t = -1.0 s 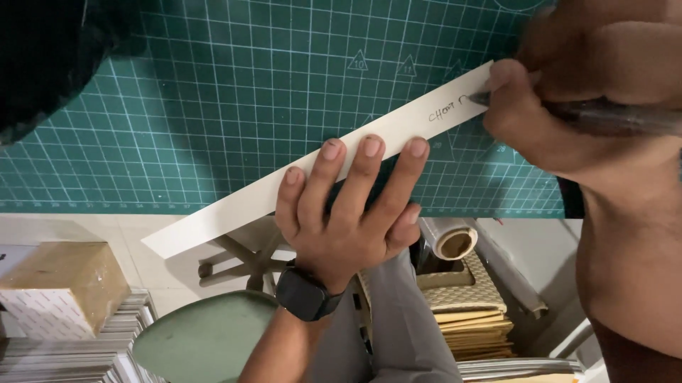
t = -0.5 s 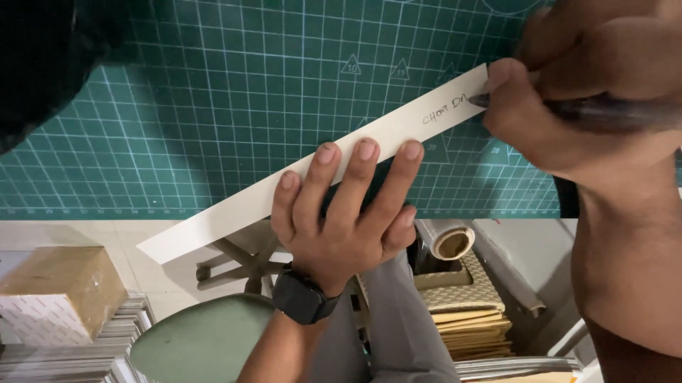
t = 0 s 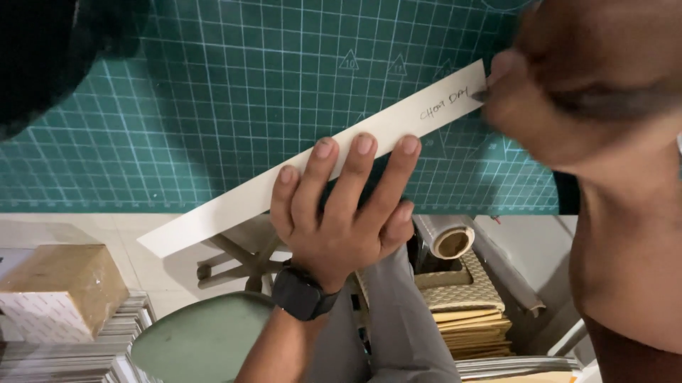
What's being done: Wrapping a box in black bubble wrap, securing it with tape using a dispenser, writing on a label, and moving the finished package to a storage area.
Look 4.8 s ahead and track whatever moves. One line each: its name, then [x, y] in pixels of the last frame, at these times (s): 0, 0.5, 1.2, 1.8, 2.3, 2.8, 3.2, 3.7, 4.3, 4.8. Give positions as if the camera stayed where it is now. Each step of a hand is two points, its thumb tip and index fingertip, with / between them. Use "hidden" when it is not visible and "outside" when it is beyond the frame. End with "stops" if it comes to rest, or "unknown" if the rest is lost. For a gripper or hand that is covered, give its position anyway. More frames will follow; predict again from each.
black pen: [586, 102] outside stops
long white paper strip: [311, 164] [308, 154] [374, 148] outside outside [331, 123] [324, 123] stops
red tape dispenser: hidden [662, 79] [662, 79] [662, 79] [662, 79] [662, 79] [662, 79] outside [669, 115] [647, 109]
left hand: [407, 212]/[410, 142] [392, 151]/[377, 132] [452, 229]/[416, 222] unknown
right hand: [485, 54]/[535, 95] outside outside outside outside outside outside outside outside outside

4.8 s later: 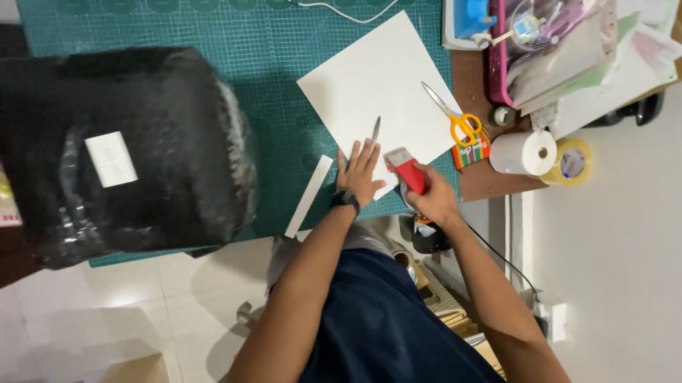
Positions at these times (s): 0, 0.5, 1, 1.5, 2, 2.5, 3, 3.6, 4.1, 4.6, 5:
red tape dispenser: [408, 172] [468, 151] [458, 175] [432, 233] [306, 264] [69, 316] [47, 299] [24, 301] [47, 336] [68, 338] [252, 283]
left hand: [384, 184]/[378, 146] [386, 182]/[380, 146] [425, 146]/[424, 159] [396, 209]/[397, 211] [262, 201]/[264, 210] [36, 6]/[44, 31] [70, 17]/[82, 38] [110, 20]/[141, 34] [136, 66]/[164, 29] [158, 262]/[182, 225] [116, 217]/[186, 236]
right hand: [406, 195]/[416, 163] [480, 153]/[463, 129] [476, 207]/[462, 161] [435, 252]/[443, 224] [320, 291]/[319, 244] [112, 345]/[137, 277] [103, 320]/[131, 257] [106, 312]/[133, 252] [116, 351]/[146, 288] [124, 359]/[168, 282] [271, 283]/[295, 253]

